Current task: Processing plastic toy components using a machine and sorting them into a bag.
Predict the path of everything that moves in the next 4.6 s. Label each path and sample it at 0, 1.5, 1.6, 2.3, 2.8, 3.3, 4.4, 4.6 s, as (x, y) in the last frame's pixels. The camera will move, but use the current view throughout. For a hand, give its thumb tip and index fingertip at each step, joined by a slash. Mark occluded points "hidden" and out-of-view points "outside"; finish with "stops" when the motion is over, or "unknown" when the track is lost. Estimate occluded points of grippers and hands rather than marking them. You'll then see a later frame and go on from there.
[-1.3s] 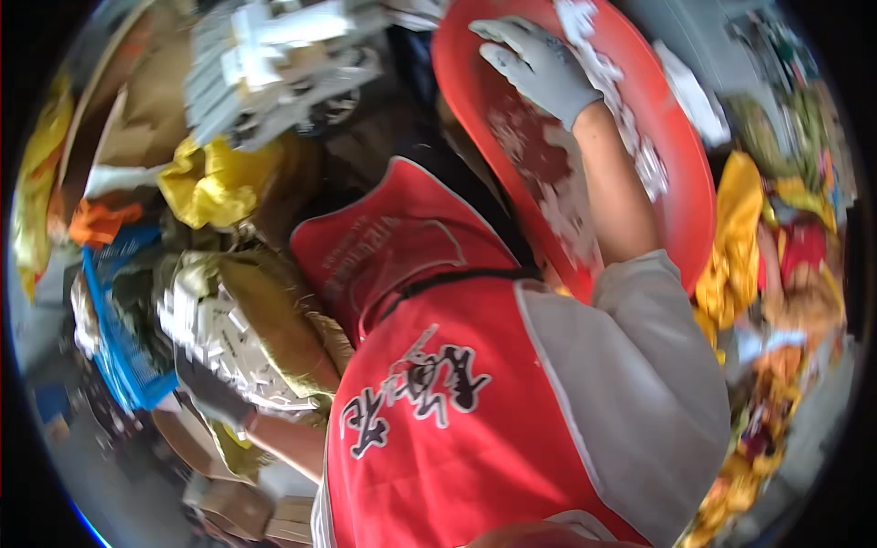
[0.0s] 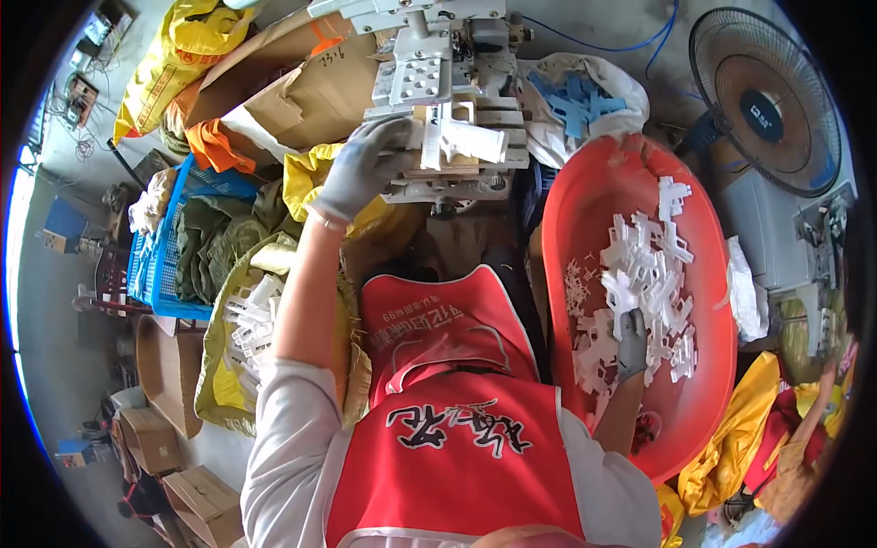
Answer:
white plastic toy gun: (623, 292) (464, 137) (464, 137) (464, 137) (464, 137) (455, 133) (235, 297) hidden
white plastic toy gun: hidden hidden hidden (616, 317) (643, 299) (637, 226) (458, 127) (458, 127)
left hand: (404, 156)/(406, 124) (228, 320)/(222, 308) (238, 309)/(232, 296) (321, 266)/(323, 252) (390, 161)/(388, 131) (419, 141)/(421, 118) (230, 331)/(222, 314) (203, 353)/(200, 342)
right hand: (624, 314)/(626, 301) (633, 324)/(636, 314) (627, 333)/(630, 325) (607, 338)/(621, 324) (650, 323)/(660, 303) (660, 260)/(657, 239) (588, 193)/(598, 173) (632, 285)/(635, 283)

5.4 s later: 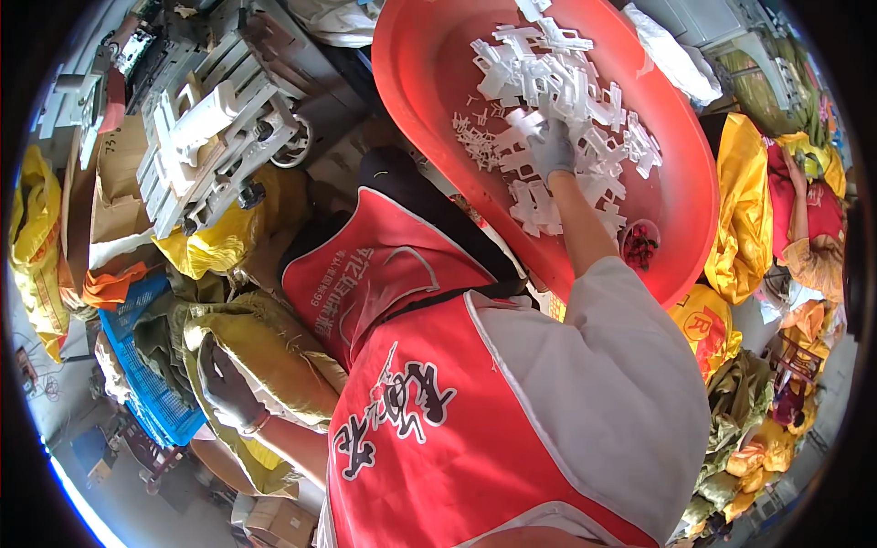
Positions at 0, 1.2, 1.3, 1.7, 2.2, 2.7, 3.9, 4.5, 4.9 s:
white plastic toy gun: (192, 126) (189, 118) (175, 129) (163, 259) (174, 286) (178, 381) hidden hidden hidden
white plastic toy gun: (528, 123) (454, 55) (362, 17) (188, 119) (188, 136) (191, 135) (191, 135) (195, 129) (124, 150)
white plastic toy gun: hidden hidden hidden hidden hidden hidden (567, 123) (506, 73) (264, 52)
left hand: (213, 350)/(207, 338) (171, 166)/(162, 145) (161, 176)/(152, 159) (178, 295)/(162, 286) (190, 328)/(173, 319) (195, 406)/(185, 398) (243, 444)/(233, 447) (179, 182)/(159, 158) (135, 199)/(121, 187)
right hand: (527, 138)/(542, 124) (481, 77)/(463, 55) (394, 43)/(383, 14) (235, 100)/(198, 92) (225, 124)/(184, 119) (567, 205)/(577, 190) (581, 145)/(585, 125) (555, 105)/(550, 78) (340, 31)/(310, 30)

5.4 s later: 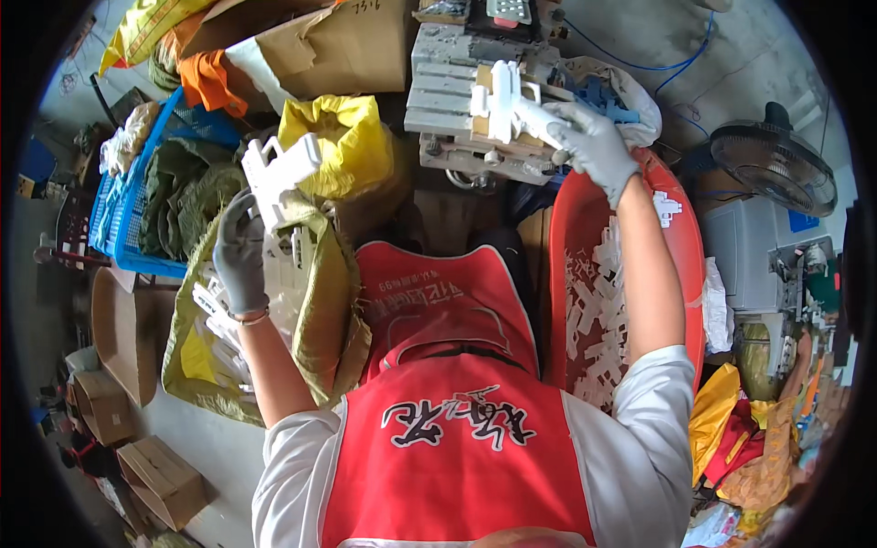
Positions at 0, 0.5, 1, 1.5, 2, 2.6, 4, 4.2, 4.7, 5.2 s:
white plastic toy gun: (278, 173) (234, 277) hidden hidden hidden hidden hidden hidden hidden hidden
white plastic toy gun: hidden hidden hidden hidden hidden (619, 280) (524, 115) stops
left hand: (258, 219)/(251, 200) (226, 320)/(213, 306) (281, 340)/(274, 319) (295, 290)/(293, 273) (335, 236)/(337, 219) (466, 116)/(475, 86) (204, 351)/(189, 343) (209, 316)/(201, 302) (306, 233)/(306, 219) (335, 218)/(335, 202)
right hand: (549, 127)/(541, 111) (346, 313)/(316, 302) (378, 335)/(373, 334) (579, 297)/(586, 289) (583, 320)/(590, 301) (630, 306)/(635, 291) (612, 237)/(608, 221) (633, 276)/(632, 265) (582, 323)/(591, 312) (598, 301)/(607, 281)

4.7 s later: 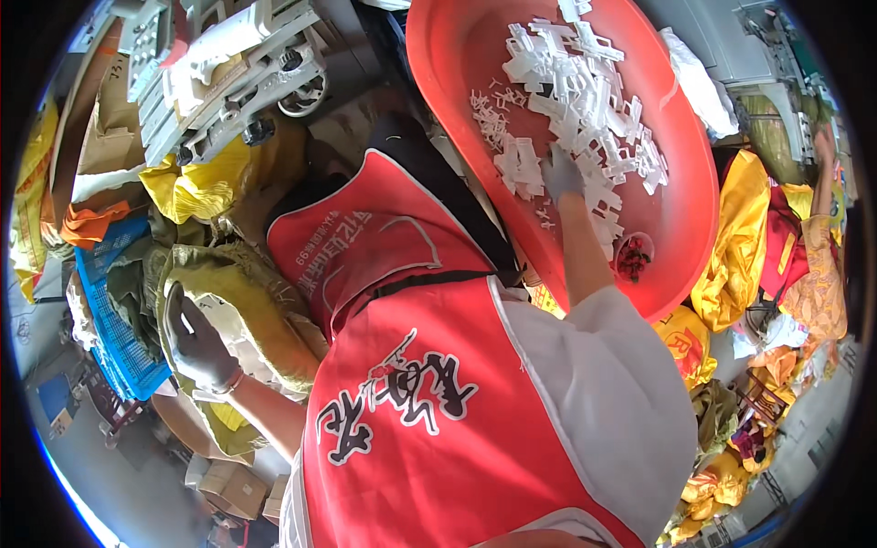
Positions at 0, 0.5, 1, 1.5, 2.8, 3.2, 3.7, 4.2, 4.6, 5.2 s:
white plastic toy gun: (219, 48) (219, 48) (216, 48) (115, 145) hidden hidden hidden hidden hidden hidden
white plastic toy gun: hidden (536, 121) (515, 56) (224, 30) hidden (220, 46) (220, 46) (220, 46) (198, 16) (152, 211)
white plastic toy gun: hidden hidden hidden hidden hidden hidden hidden (547, 139) (502, 21) (209, 46)
left hand: (183, 300)/(177, 289) (183, 278)/(174, 265) (189, 95)/(182, 61) (130, 186)/(118, 177) (238, 436)/(229, 435) (185, 385)/(175, 380) (181, 289)/(173, 275) (158, 162)/(144, 137) (169, 75)/(162, 53) (166, 255)/(148, 244)
right hand: (542, 160)/(548, 143) (546, 129)/(546, 102) (565, 81)/(560, 53) (295, 13)/outside (557, 87)/(549, 80) (522, 179)/(523, 161) (511, 125)/(526, 107) (563, 158)/(563, 138) (551, 63)/(536, 42) (275, 23)/(252, 4)

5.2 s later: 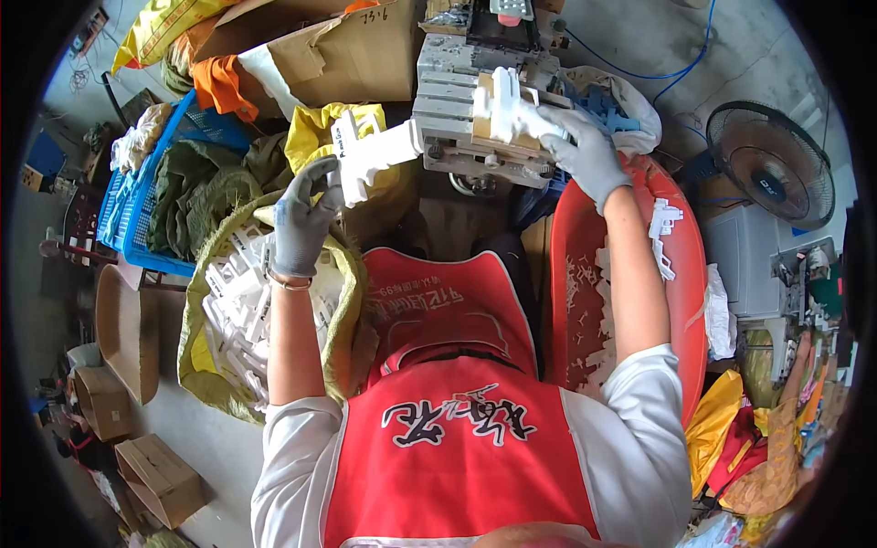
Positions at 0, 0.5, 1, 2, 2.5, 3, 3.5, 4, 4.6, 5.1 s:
white plastic toy gun: (373, 152) (249, 265) hidden hidden hidden hidden hidden hidden hidden hidden
white plastic toy gun: (515, 112) (516, 117) (516, 117) (516, 117) (516, 117) (516, 117) (518, 104) (379, 125) (217, 246) (210, 283)
white plastic toy gun: hidden hidden hidden hidden (597, 299) (592, 305) (636, 227) (511, 118) (517, 116) (517, 116)
left hand: (339, 189)/(331, 165) (247, 306)/(230, 290) (214, 302)/(209, 289) (292, 258)/(291, 245) (334, 225)/(335, 209) (401, 155)/(408, 135) (463, 111)/(471, 87) (342, 159)/(338, 140) (202, 294)/(193, 275) (209, 322)/(199, 311)
right hand: (546, 138)/(539, 111) (581, 195)/(578, 173) (604, 299)/(607, 296) (585, 269)/(592, 251) (603, 317)/(605, 307) (594, 331)/(599, 310) (643, 259)/(635, 241) (541, 144)/(535, 113) (621, 298)/(623, 299) (599, 309)/(609, 301)

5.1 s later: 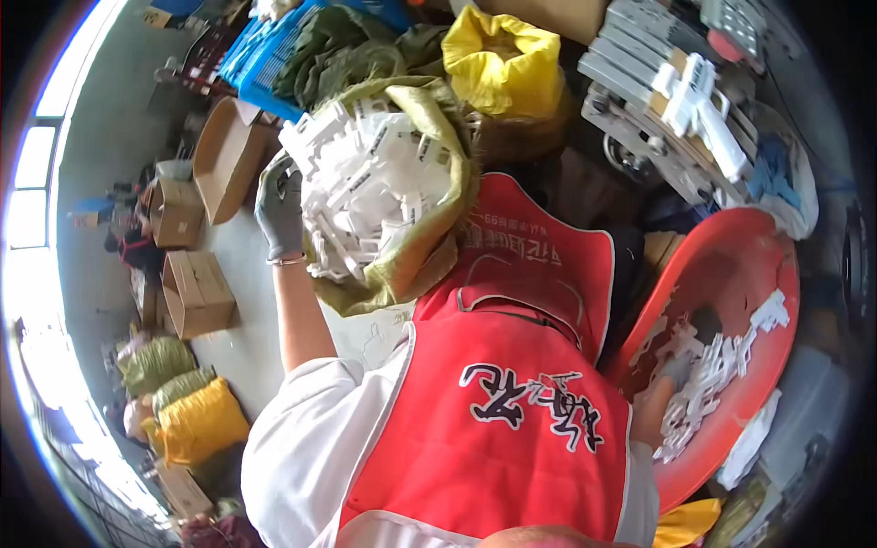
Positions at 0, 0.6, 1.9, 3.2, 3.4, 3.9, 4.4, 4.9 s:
white plastic toy gun: (702, 112) (702, 112) (492, 69) hidden hidden hidden hidden hidden
white plastic toy gun: hidden (714, 358) (697, 105) (697, 105) (697, 105) (697, 105) (709, 96) (541, 37)
white plastic toy gun: hidden hidden hidden hidden hidden (653, 371) (755, 338) (697, 102)
left hand: (296, 175)/(290, 163) (382, 90)/(384, 71) (432, 97)/(434, 77) (412, 151)/(416, 132) (416, 145)/(420, 130) (527, 106)/(539, 87) (649, 73)/(666, 49) (492, 60)/(491, 36)
right hand: (672, 352)/(685, 352) (705, 374)/(708, 365) (751, 194)/(759, 169) (651, 368)/(669, 368) (667, 369)/(683, 360) (650, 390)/(657, 381) (742, 364)/(746, 340) (710, 151)/(721, 115)

